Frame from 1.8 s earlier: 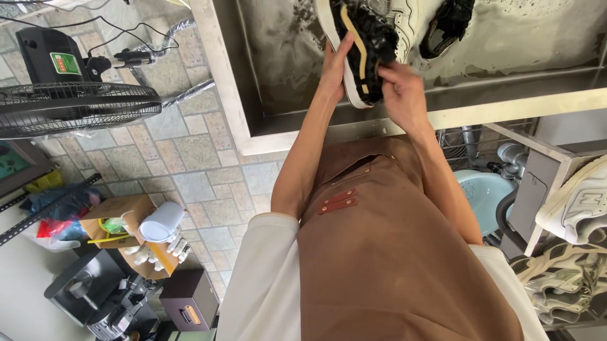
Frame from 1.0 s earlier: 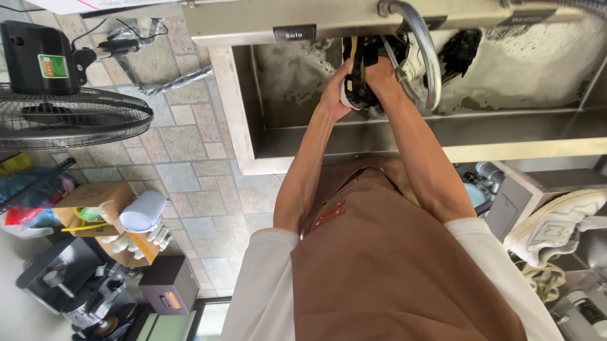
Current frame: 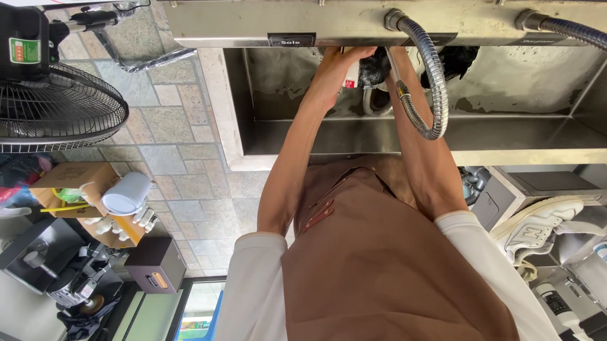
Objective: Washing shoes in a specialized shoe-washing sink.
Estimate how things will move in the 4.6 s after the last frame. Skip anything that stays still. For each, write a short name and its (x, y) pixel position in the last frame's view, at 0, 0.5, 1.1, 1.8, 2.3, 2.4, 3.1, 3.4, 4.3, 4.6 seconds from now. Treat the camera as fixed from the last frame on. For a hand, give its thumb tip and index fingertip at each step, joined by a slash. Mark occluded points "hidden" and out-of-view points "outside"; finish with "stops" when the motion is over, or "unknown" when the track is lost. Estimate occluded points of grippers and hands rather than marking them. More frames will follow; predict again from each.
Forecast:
black sneaker with white sole and tan stripe: (371, 64) (361, 73) (361, 67) (345, 74) (334, 73) (336, 71) (331, 66) (335, 62) (373, 32) (383, 39)
left hand: (368, 51)/(360, 43) (358, 101)/(338, 62) (348, 97)/(346, 65) (347, 92)/(351, 64) (345, 91)/(347, 77) (354, 86)/(356, 66) (367, 70)/(373, 64) (371, 70)/(373, 57) (367, 88)/(364, 58) (371, 91)/(362, 49)
right hand: (391, 43)/(389, 28) (378, 57)/(377, 49) (351, 78)/(354, 69) (356, 68)/(357, 66) (358, 62)/(358, 62) (359, 61)/(359, 61) (358, 59)/(358, 57) (352, 62)/(354, 59) (363, 66)/(368, 63) (371, 68)/(371, 51)

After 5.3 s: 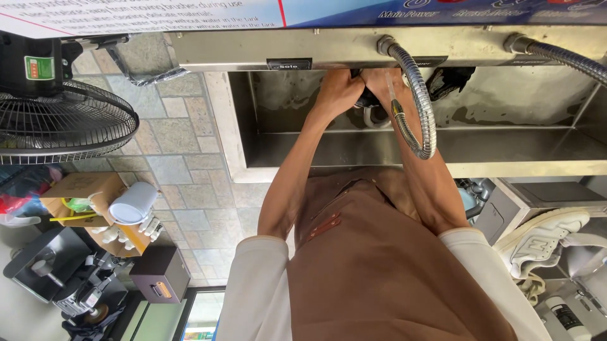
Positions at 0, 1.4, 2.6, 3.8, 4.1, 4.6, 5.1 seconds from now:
black sneaker with white sole and tan stripe: (362, 85) (355, 87) (372, 87) (348, 73) (376, 69) (384, 79) (367, 91)
left hand: (363, 73)/(359, 78) (344, 77)/(350, 68) (358, 73)/(362, 74) (361, 82)/(356, 56) (368, 102)/(362, 65) (367, 112)/(358, 70) (356, 72)/(354, 76)
right hand: (367, 65)/(371, 60) (378, 64)/(383, 64) (372, 61)/(377, 60) (354, 66)/(359, 61) (373, 87)/(380, 86) (374, 100)/(376, 82) (371, 63)/(372, 63)

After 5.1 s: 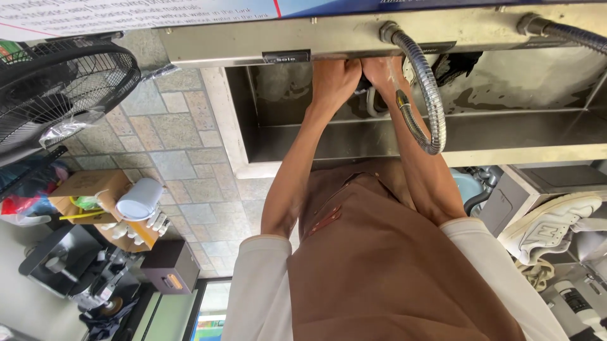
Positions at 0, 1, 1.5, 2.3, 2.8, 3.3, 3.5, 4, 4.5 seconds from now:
black sneaker with white sole and tan stripe: (363, 78) (357, 77) (360, 74) (394, 85) (403, 80) (397, 75) (395, 73) (388, 68) (398, 60)
left hand: (350, 59)/(348, 64) (351, 91)/(350, 79) (347, 122)/(348, 96) (370, 114)/(365, 110) (359, 102)/(367, 95) (380, 71)/(386, 65) (372, 57)/(380, 51) (364, 51)/(363, 42) (366, 42)/(368, 39)
right hand: (367, 47)/(368, 48) (349, 84)/(350, 78) (402, 142)/(408, 130) (399, 109)/(406, 77) (405, 103)/(421, 67) (400, 94)/(416, 59) (403, 82)/(415, 46) (391, 72)/(403, 38) (400, 72)/(411, 37)

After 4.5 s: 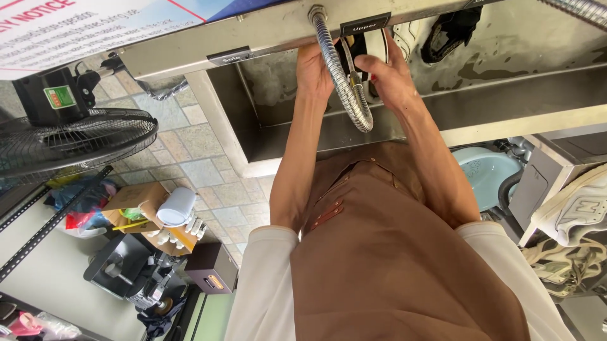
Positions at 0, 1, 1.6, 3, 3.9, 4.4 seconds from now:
black sneaker with white sole and tan stripe: (360, 51) (353, 48) (353, 50) (360, 82) (380, 53) (367, 64)
left hand: (328, 38)/(328, 35) (326, 42)/(322, 29) (329, 47)/(329, 38) (308, 56)/(302, 41) (308, 33)/(305, 22) (313, 49)/(308, 30)
right hand: (360, 63)/(371, 27) (366, 27)/(353, 22) (340, 66)/(360, 31) (373, 29)/(357, 35) (370, 33)/(349, 42) (385, 38)/(360, 39)

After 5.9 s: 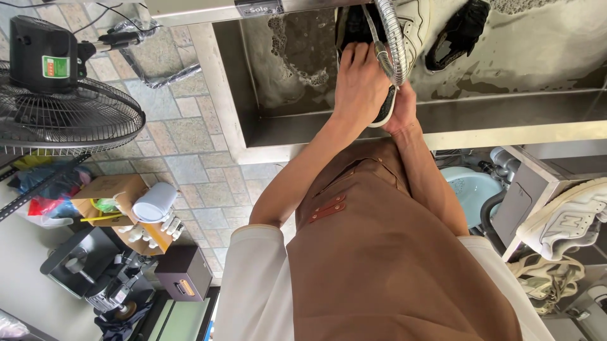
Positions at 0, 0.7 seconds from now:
black sneaker with white sole and tan stripe: (361, 40) (493, 81)
left hand: (382, 74)/(383, 58) (367, 75)/(364, 64)
right hand: (397, 69)/(371, 64) (503, 120)/(476, 93)

